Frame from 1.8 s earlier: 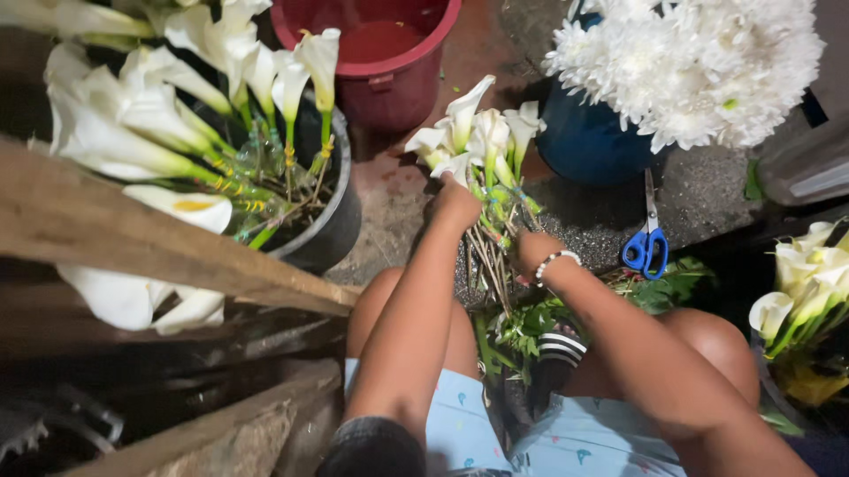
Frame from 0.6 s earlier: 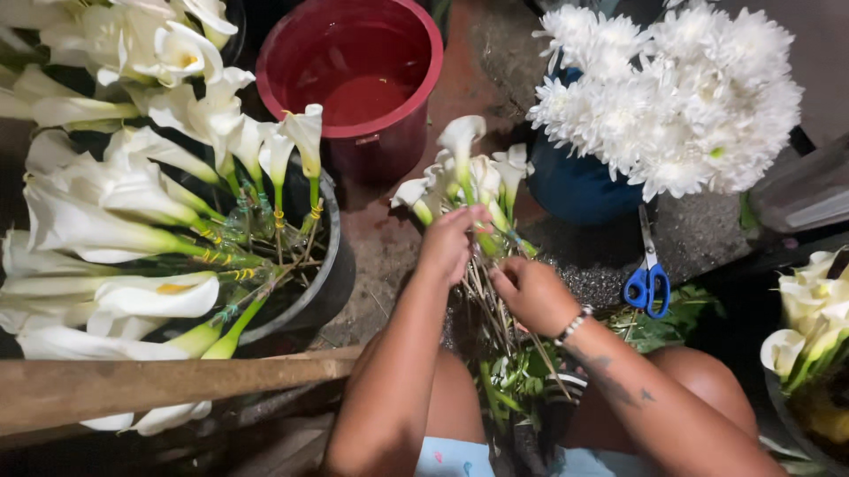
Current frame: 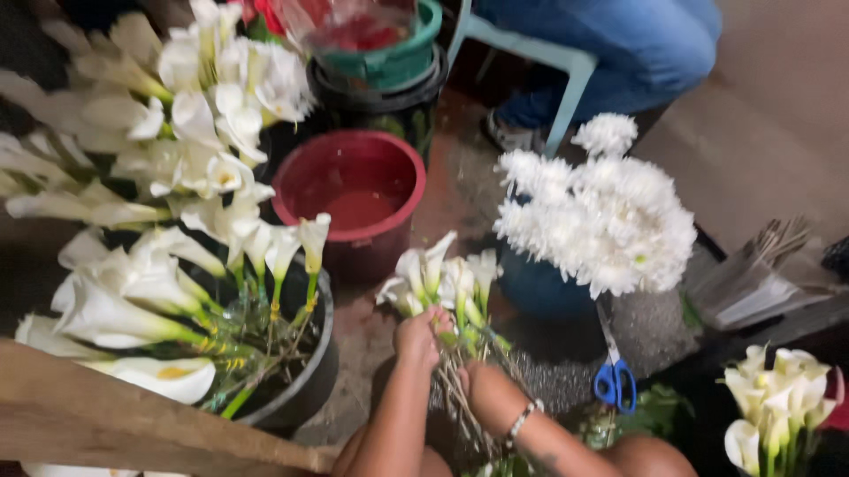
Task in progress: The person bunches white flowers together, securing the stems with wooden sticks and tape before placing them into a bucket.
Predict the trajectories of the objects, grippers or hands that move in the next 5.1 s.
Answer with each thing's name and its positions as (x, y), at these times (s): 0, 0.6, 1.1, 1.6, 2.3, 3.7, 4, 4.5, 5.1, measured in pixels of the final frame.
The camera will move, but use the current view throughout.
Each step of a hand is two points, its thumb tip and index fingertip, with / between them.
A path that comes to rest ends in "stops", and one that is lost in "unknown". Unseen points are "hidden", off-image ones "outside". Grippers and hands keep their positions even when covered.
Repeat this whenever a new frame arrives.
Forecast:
white calla lily: (434, 269) (427, 263) (437, 252) (434, 254) (402, 249) (391, 247) (361, 272) (349, 329) (349, 329)
white calla lily: hidden hidden hidden hidden (427, 267) (427, 267) (427, 267) (427, 267) (437, 242)
bunch of wooden sticks: (480, 364) (479, 326) (482, 316) (490, 311) (497, 312) (437, 200) (499, 322) (476, 332) (470, 325)
left hand: (435, 307)/(440, 307) (433, 301)/(439, 297) (449, 294)/(452, 291) (458, 295)/(452, 295) (437, 288)/(434, 283) (418, 289)/(403, 288) (380, 314)/(369, 311) (424, 326)/(410, 312) (460, 325)/(459, 323)
right hand: (460, 371)/(467, 390) (484, 347)/(486, 351) (465, 311)/(465, 312) (470, 320)/(470, 319) (481, 323)/(479, 321) (415, 251)/(418, 244) (506, 360)/(499, 354) (479, 365)/(478, 359) (456, 356)/(462, 348)

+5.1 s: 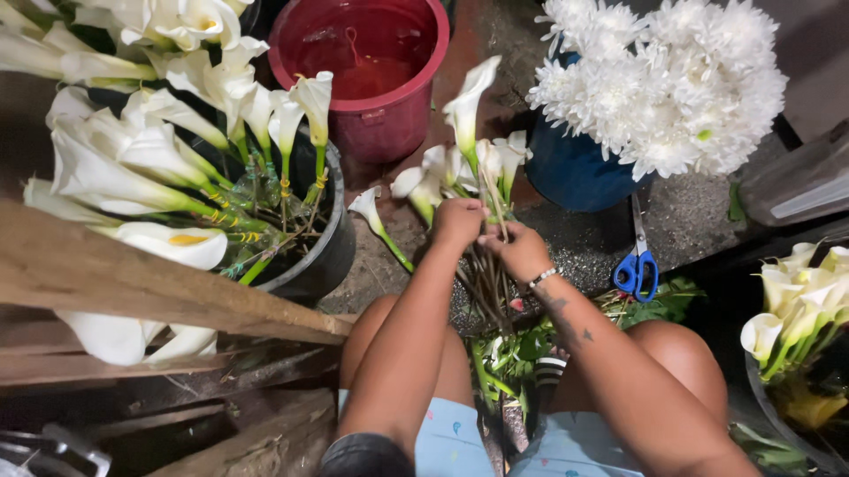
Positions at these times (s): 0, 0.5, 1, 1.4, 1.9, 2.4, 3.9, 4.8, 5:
white calla lily: (467, 113) (455, 116) (449, 141) (398, 140) (401, 196) (401, 196) hidden hidden hidden
white calla lily: hidden hidden hidden hidden (487, 111) (484, 120) (392, 197) (426, 191) (417, 187)
bunch of wooden sticks: (497, 212) (497, 203) (495, 221) (486, 227) (527, 166) (515, 172) (513, 200) (476, 111) (502, 213)
left hand: (487, 211)/(485, 210) (471, 164)/(466, 164) (468, 176)/(471, 176) (422, 174)/(433, 175) (504, 169)/(491, 166) (494, 168)/(486, 167) (421, 234)/(404, 231) (434, 228)/(424, 228) (425, 223)/(419, 228)
right hand: (481, 242)/(487, 235) (489, 231)/(481, 231) (489, 246)/(484, 251) (481, 258)/(477, 271) (501, 193)/(506, 185) (499, 200)/(499, 195) (506, 225)/(506, 221) (466, 174)/(476, 168) (490, 247)/(498, 241)

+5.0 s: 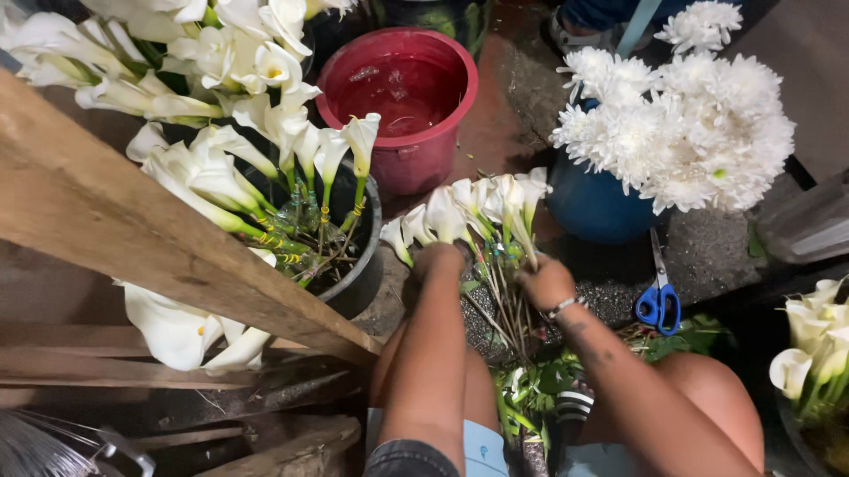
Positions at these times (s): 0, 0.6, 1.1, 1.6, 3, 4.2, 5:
white calla lily: (444, 219) (417, 232) stops
white calla lily: hidden (472, 204) (482, 194) (473, 186) (486, 185) (460, 168) (483, 160)
bunch of wooden sticks: (525, 245) (519, 248) (512, 225) (524, 237) (560, 210) (581, 214) (559, 222)
left hand: (450, 254)/(443, 258) (482, 235)/(462, 241) (489, 208)/(495, 214) (496, 208)/(500, 209) (525, 220)/(509, 217) (497, 215)/(489, 199) (505, 215)/(504, 190)
right hand: (513, 278)/(521, 273) (515, 273)/(526, 270) (498, 258)/(500, 271) (505, 260)/(497, 266) (527, 233)/(529, 231) (553, 228)/(557, 225) (530, 240)/(528, 234)

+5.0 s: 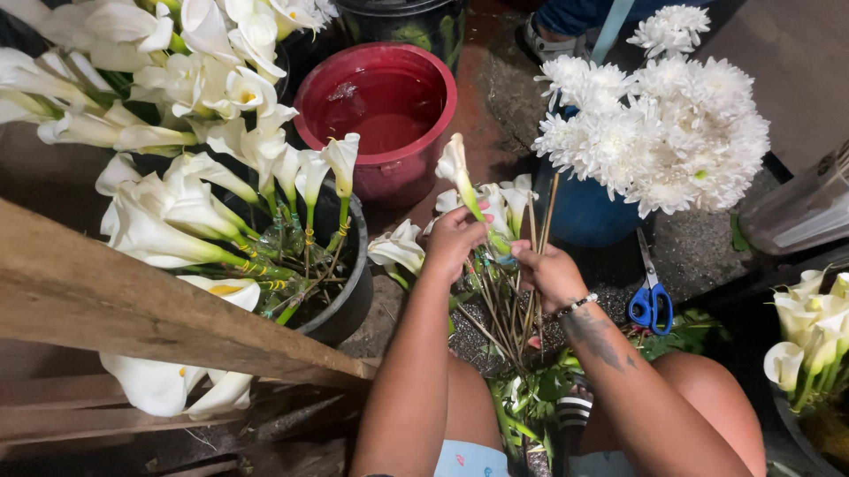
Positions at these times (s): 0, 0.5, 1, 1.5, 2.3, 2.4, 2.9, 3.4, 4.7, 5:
white calla lily: (460, 176) (454, 169) (402, 245) (395, 243) (404, 255) stops
white calla lily: hidden hidden hidden hidden hidden hidden (442, 213) (441, 200) (477, 166) (456, 164)
bunch of wooden sticks: (541, 232) (511, 253) (513, 250) (408, 12) (506, 265) (500, 267) (489, 263) (484, 262) (547, 220) (549, 226)
left hand: (487, 229)/(484, 203) (473, 219)/(465, 203) (420, 263)/(417, 268) (425, 246)/(416, 256) (478, 286)/(467, 272) (479, 279)/(465, 268) (477, 217)/(472, 228) (460, 237)/(466, 237) (505, 231)/(497, 218) (496, 226)/(492, 213)
right hand: (514, 251)/(511, 246) (516, 283)/(520, 283) (523, 282)/(531, 279) (425, 70)/(436, 62) (502, 296)/(512, 290) (508, 297)/(515, 291) (487, 286)/(487, 279) (494, 295)/(500, 290) (527, 240)/(519, 241) (519, 230)/(510, 239)

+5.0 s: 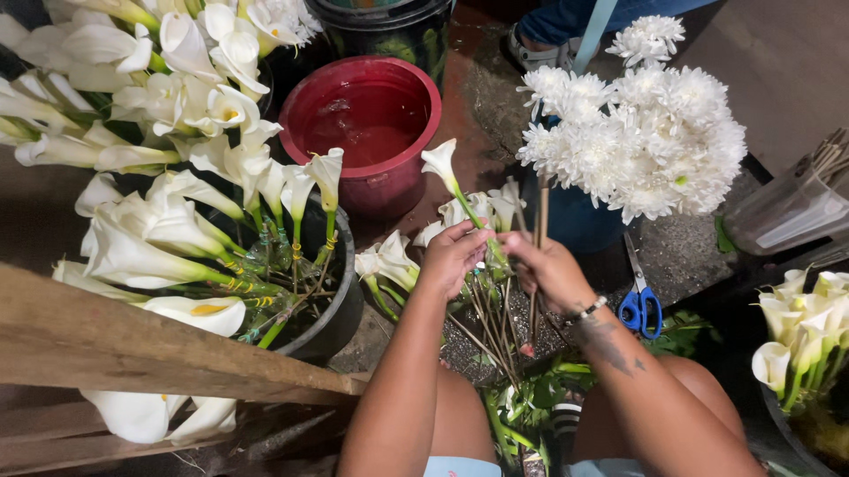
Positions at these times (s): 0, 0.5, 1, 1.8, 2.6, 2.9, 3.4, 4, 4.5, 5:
white calla lily: (446, 172) (428, 190) (426, 179) (389, 253) (394, 258) stops
white calla lily: hidden hidden hidden hidden hidden hidden (456, 226) (462, 197) (405, 192) (458, 187)
bunch of wooden sticks: (539, 232) (517, 231) (524, 233) (508, 264) (382, 34) (462, 150) (518, 258) (488, 258) (485, 261) (514, 234)
left hand: (487, 233)/(483, 220) (497, 236)/(487, 226) (483, 233)/(474, 221) (412, 287)/(410, 289) (440, 281)/(435, 281) (451, 277)/(444, 279) (458, 282)/(449, 286) (474, 239)/(469, 234) (429, 224)/(425, 221) (484, 235)/(479, 222)
right hand: (509, 237)/(501, 245) (503, 254)/(505, 247) (505, 267)/(506, 256) (535, 291)/(545, 290) (387, 76)/(390, 67) (464, 200)/(462, 194) (527, 287)/(537, 283) (479, 282)/(485, 277) (487, 294)/(486, 281) (484, 265)/(494, 245)

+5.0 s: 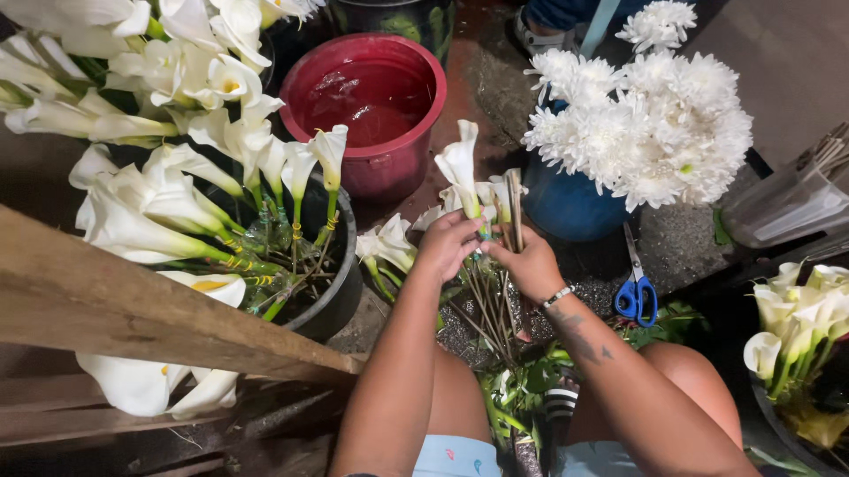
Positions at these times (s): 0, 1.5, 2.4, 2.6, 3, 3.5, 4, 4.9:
white calla lily: (460, 170) (432, 173) (431, 216) (426, 222) (387, 219) (396, 228) stops
white calla lily: hidden hidden hidden hidden (457, 208) (460, 211) (432, 163) (440, 179)
bunch of wooden sticks: (513, 219) (531, 209) (424, 61) (421, 57) (539, 230) (520, 258) (517, 225) (489, 230)
left hand: (484, 219)/(480, 206) (465, 218)/(458, 211) (445, 237)/(408, 238) (441, 280)/(440, 271) (429, 243)/(401, 233) (482, 277)/(477, 286) (493, 240)/(497, 244) (468, 212)/(467, 210)
right hand: (483, 248)/(493, 229) (518, 243)/(524, 249) (432, 106)/(438, 93) (436, 114)/(433, 100) (516, 251)/(517, 254) (508, 258)/(507, 252) (498, 252)/(504, 248) (493, 261)/(491, 268)

